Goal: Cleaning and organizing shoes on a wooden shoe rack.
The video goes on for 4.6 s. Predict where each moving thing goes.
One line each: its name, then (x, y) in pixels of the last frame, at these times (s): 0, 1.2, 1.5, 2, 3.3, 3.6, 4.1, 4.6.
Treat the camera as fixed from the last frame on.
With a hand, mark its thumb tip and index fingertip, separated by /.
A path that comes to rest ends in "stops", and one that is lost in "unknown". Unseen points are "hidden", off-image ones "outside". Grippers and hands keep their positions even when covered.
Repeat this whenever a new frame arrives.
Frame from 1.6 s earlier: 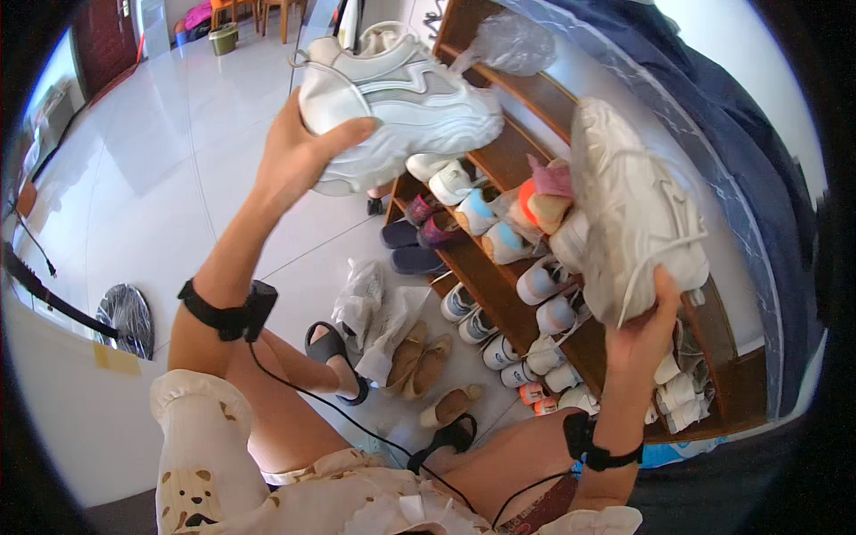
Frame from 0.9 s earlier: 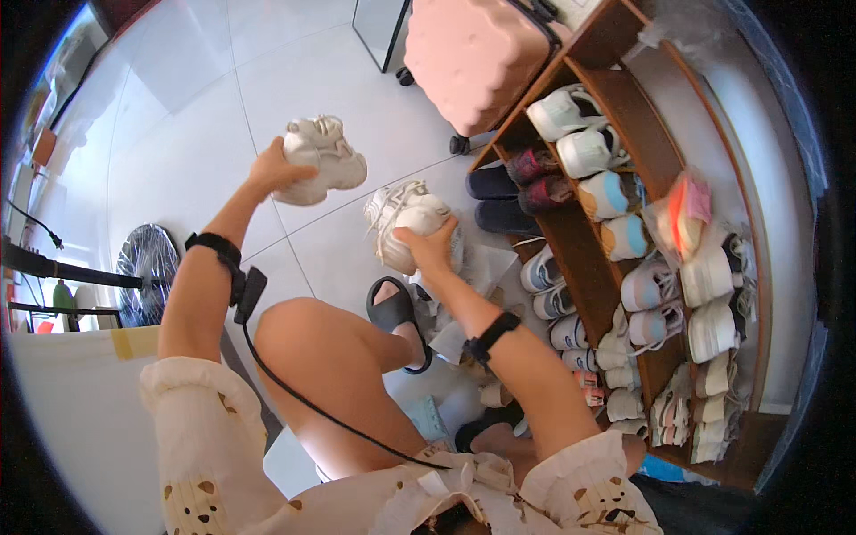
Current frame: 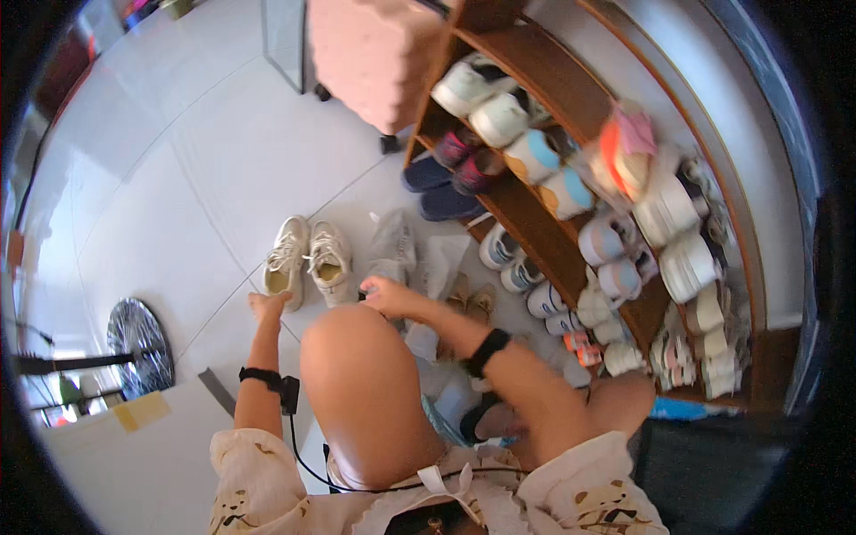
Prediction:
blue cleaning cloth: hidden (525, 420) (514, 425) (516, 417) (666, 440) (696, 428) (722, 459) (761, 333)
left hand: (288, 288)/(255, 286) (676, 417)/(693, 372) (650, 383)/(658, 348) (630, 373)/(636, 348) (678, 440)/(692, 409) (680, 450)/(701, 438) (687, 475)/(710, 469) (652, 398)/(673, 378)
right hand: (359, 306)/(365, 286) (536, 414)/(553, 404) (513, 424)/(526, 427) (504, 429)/(510, 432) (657, 467)/(675, 451) (651, 473)/(665, 452) (712, 484)/(730, 448) (762, 318)/(763, 313)

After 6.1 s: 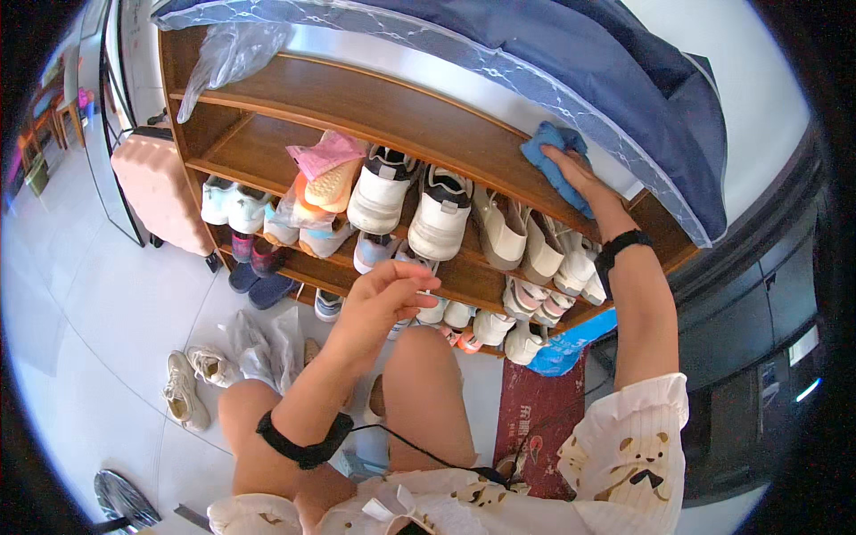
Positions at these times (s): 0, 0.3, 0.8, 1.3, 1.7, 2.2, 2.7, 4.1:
blue cleaning cloth: (559, 163) (521, 148) (552, 174) (618, 214) (623, 223) (612, 227) (504, 155) (510, 143)
left hand: (413, 278)/(422, 272) (419, 269)/(428, 265) (372, 252)/(380, 247) (358, 257)/(366, 254) (373, 254)/(380, 249) (372, 254)/(381, 248) (373, 252)/(380, 246) (365, 240)/(375, 234)
right hand: (541, 143)/(564, 143) (502, 145)/(524, 132) (548, 185)/(556, 154) (609, 205)/(627, 180) (618, 220)/(631, 197) (601, 227)/(617, 209) (503, 175)/(515, 139) (494, 130)/(500, 109)

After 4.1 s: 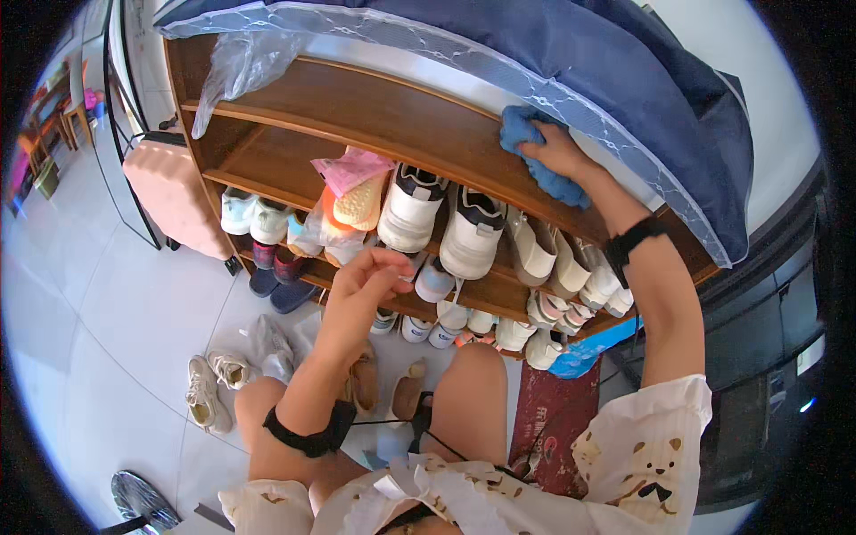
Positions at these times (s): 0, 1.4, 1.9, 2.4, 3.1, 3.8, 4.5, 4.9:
blue cleaning cloth: (539, 152) (496, 119) (469, 146) (438, 93) (413, 106) (385, 105) (376, 85) (383, 102)
crumpled clear plastic bag: (249, 64) (249, 64) (249, 64) (249, 64) (249, 64) (258, 53) (183, 164) (174, 217)
left hand: (397, 266)/(407, 258) (380, 271)/(389, 262) (405, 273)/(409, 267) (404, 277)/(410, 271) (405, 264)/(407, 258) (270, 75)/(253, 38) (187, 204)/(186, 202) (191, 245)/(186, 243)
right hand: (523, 140)/(528, 116) (469, 113)/(478, 89) (458, 153)/(444, 131) (408, 88)/(415, 68) (395, 106)/(390, 83) (362, 107)/(355, 84) (345, 87)/(349, 61) (361, 107)/(356, 84)

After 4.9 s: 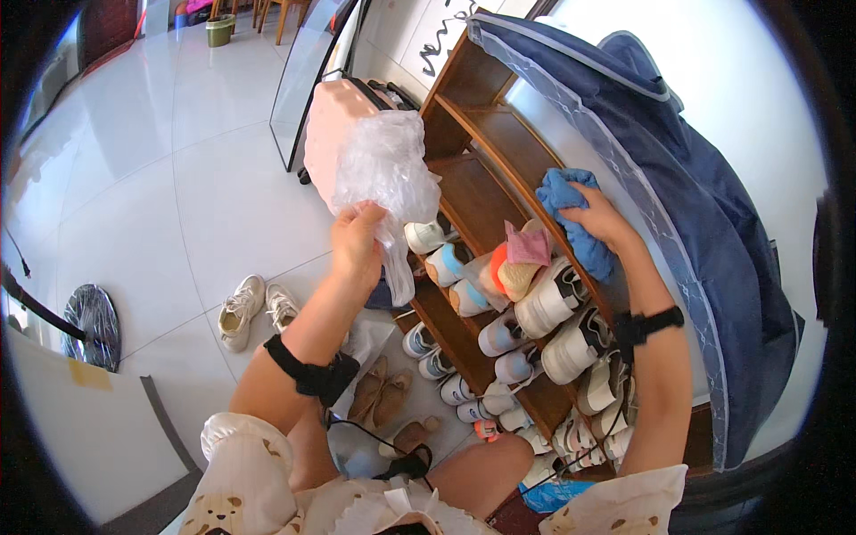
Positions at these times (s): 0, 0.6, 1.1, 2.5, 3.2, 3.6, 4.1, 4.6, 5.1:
blue cleaning cloth: (575, 214) (547, 149) (514, 130) (634, 310) (646, 337) (669, 405) (666, 374) (606, 252) (606, 263)
crumpled clear plastic bag: (385, 174) (382, 185) (409, 189) (511, 116) (524, 125) stops
left hand: (378, 206)/(373, 200) (379, 225)/(383, 212) (400, 224)/(402, 212) (495, 121)/(500, 91) (550, 274)/(571, 243) (519, 287)/(526, 249) (483, 309)/(484, 273) (496, 314)/(497, 277) (455, 279)/(453, 247)
right hand: (561, 207)/(563, 185) (533, 137)/(547, 121) (487, 116)/(490, 102) (626, 320)/(641, 294) (631, 350)/(647, 324) (669, 407)/(684, 395) (673, 345)/(687, 335) (600, 234)/(610, 215) (597, 268)/(604, 240)

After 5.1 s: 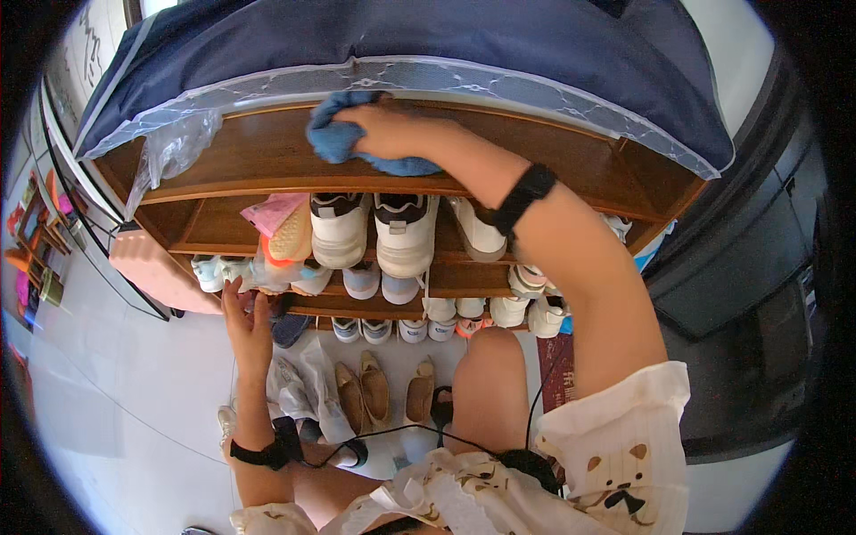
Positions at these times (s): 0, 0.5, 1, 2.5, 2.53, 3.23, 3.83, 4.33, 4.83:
blue cleaning cloth: (354, 134) (579, 150) (619, 190) (626, 170) (623, 166) (473, 113) (300, 110) (361, 123) (597, 151)
right hand: (347, 148)/(332, 120) (570, 152)/(571, 123) (609, 197)/(618, 169) (617, 142)/(632, 123) (610, 139)/(623, 117) (446, 102)/(452, 73) (274, 119)/(275, 96) (364, 137)/(341, 113) (598, 161)/(592, 133)

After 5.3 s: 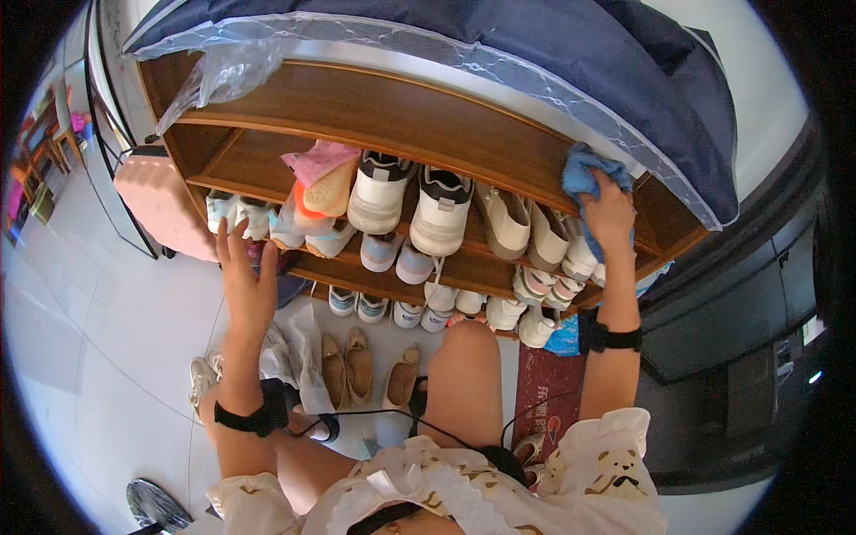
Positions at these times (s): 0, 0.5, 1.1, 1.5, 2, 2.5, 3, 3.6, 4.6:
blue cleaning cloth: (593, 185) (429, 129) (227, 97) (247, 107) (385, 110) (604, 179) (646, 210) (661, 239) (672, 203)
left hand: (267, 241)/(245, 218) (284, 234)/(257, 207) (280, 236)/(252, 210) (279, 241)/(253, 216) (273, 243)/(255, 221) (283, 246)/(269, 223) (283, 220)/(274, 206) (283, 243)/(271, 219) (281, 246)/(274, 224)
right hand: (586, 193)/(595, 165) (415, 146)/(423, 108) (208, 114)/(212, 87) (240, 117)/(238, 95) (390, 126)/(381, 96) (609, 188)/(605, 161) (647, 220)/(654, 198) (649, 260)/(668, 236) (666, 213)/(666, 203)

